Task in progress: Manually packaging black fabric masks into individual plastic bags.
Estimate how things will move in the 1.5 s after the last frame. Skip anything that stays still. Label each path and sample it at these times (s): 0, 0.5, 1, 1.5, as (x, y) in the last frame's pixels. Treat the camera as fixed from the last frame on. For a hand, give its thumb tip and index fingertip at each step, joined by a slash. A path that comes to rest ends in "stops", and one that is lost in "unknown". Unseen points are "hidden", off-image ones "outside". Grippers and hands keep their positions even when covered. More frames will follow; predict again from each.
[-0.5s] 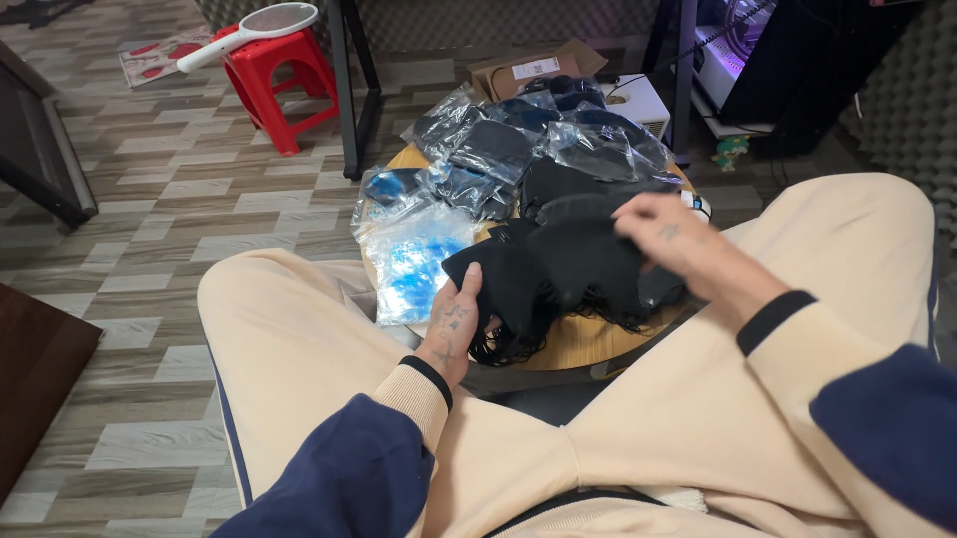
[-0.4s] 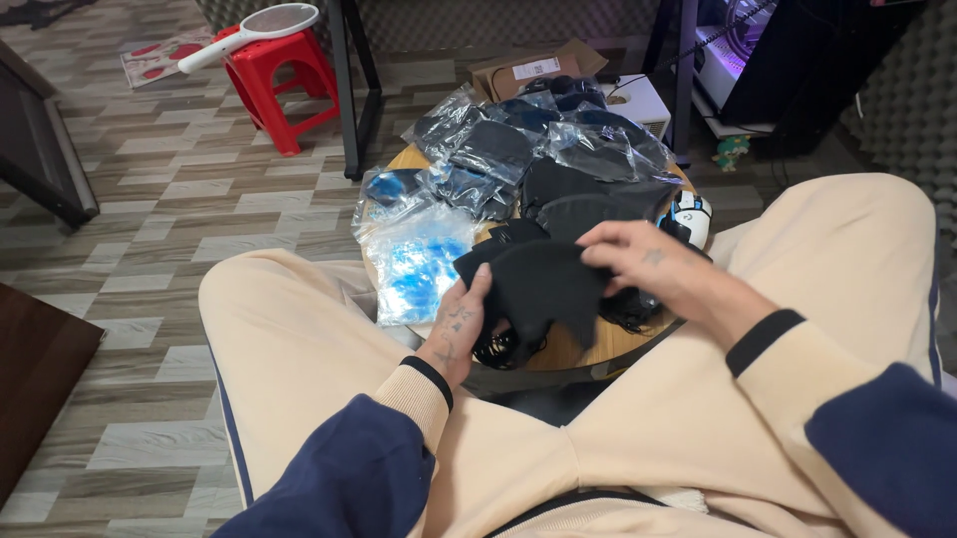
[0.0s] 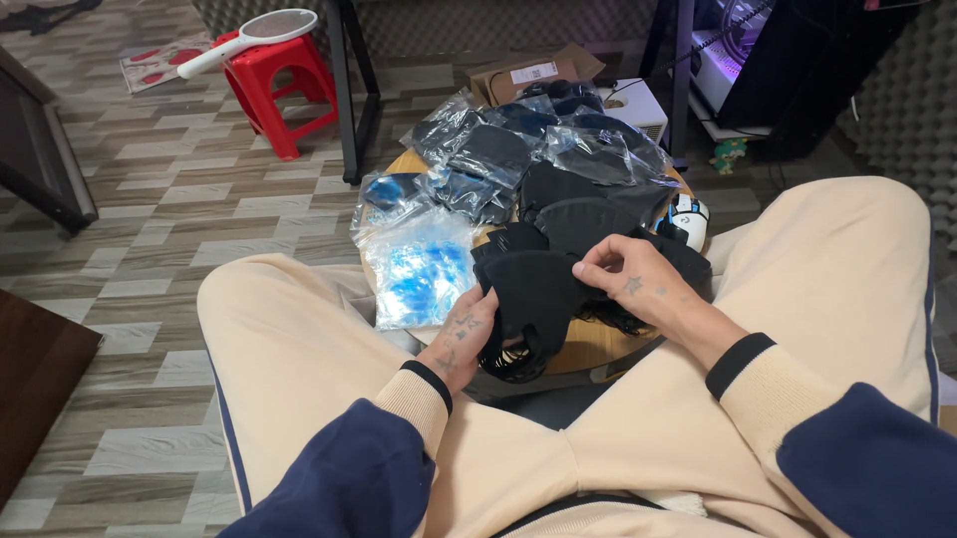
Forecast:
stack of black fabric masks: (516, 306) (528, 308) (530, 301) (549, 309)
left hand: (507, 267)/(506, 276) (511, 260)/(498, 284) (475, 244)/(501, 232) (523, 283)/(519, 274)
right hand: (579, 273)/(584, 271) (575, 272)/(582, 265) (569, 267)/(564, 285) (566, 267)/(572, 269)

